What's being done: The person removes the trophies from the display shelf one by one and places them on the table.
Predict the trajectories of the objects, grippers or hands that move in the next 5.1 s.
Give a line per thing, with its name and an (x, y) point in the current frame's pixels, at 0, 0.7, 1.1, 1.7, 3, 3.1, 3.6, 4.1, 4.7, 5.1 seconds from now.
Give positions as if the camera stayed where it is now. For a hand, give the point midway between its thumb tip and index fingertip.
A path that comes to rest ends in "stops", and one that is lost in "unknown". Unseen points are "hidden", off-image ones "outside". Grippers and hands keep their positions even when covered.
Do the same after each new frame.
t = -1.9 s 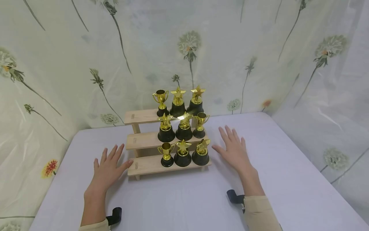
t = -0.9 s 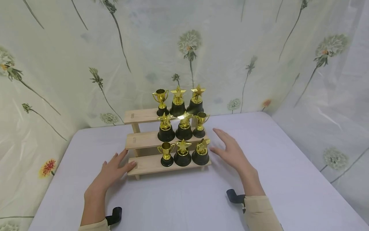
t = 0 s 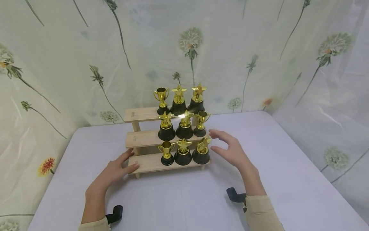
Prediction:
gold star trophy with black base: (202, 151) (202, 151) (202, 151) (203, 151) (213, 142) (213, 140) (215, 137) (213, 132) (211, 127) (210, 128)
right hand: (216, 137) (213, 137) (209, 140) (210, 140) (218, 130) (218, 129) (220, 125) (219, 122) (217, 119) (216, 119)

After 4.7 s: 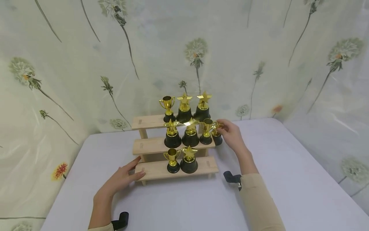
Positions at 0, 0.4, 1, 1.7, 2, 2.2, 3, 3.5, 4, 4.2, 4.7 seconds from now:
right hand: (224, 125) (222, 125) (220, 124) (230, 121) (232, 116) (232, 113) (217, 121) (201, 134) (191, 146) (191, 150) (193, 150)

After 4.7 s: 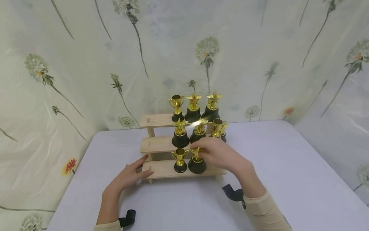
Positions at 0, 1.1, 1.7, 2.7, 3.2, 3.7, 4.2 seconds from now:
gold star trophy with black base: (197, 160) (216, 153) (227, 150) (237, 143) (237, 141) (237, 137) (236, 134)
right hand: (201, 151) (222, 143) (233, 139) (242, 134) (242, 132) (243, 129) (243, 126)

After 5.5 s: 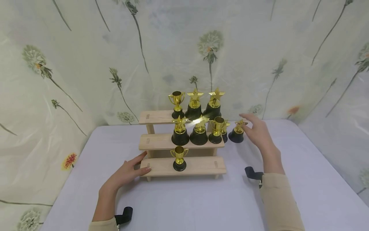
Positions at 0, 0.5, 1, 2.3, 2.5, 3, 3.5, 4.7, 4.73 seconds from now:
right hand: (246, 119) (251, 114) (245, 113) (196, 140) (191, 144) (185, 150) (182, 151) (186, 153) (186, 153)

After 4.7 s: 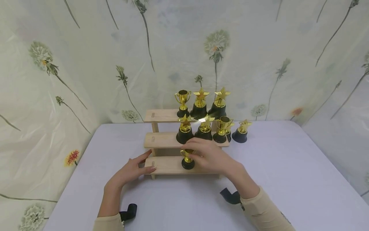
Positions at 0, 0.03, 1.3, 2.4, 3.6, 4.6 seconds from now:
gold cup trophy with black base: (188, 158) (189, 158) (197, 157) (208, 154) (223, 151) (232, 147)
right hand: (191, 151) (191, 151) (199, 150) (211, 145) (226, 141) (235, 138)

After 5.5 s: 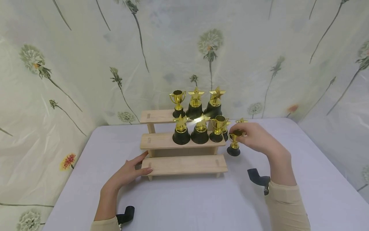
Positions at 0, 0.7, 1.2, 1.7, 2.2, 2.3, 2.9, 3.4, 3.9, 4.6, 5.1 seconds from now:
gold cup trophy with black base: (235, 143) (241, 141) (244, 141) (248, 138) (252, 134) stops
right hand: (238, 135) (243, 134) (247, 132) (253, 130) (258, 126) (258, 125) (261, 124) (260, 124) (260, 123) (257, 118) (252, 114)

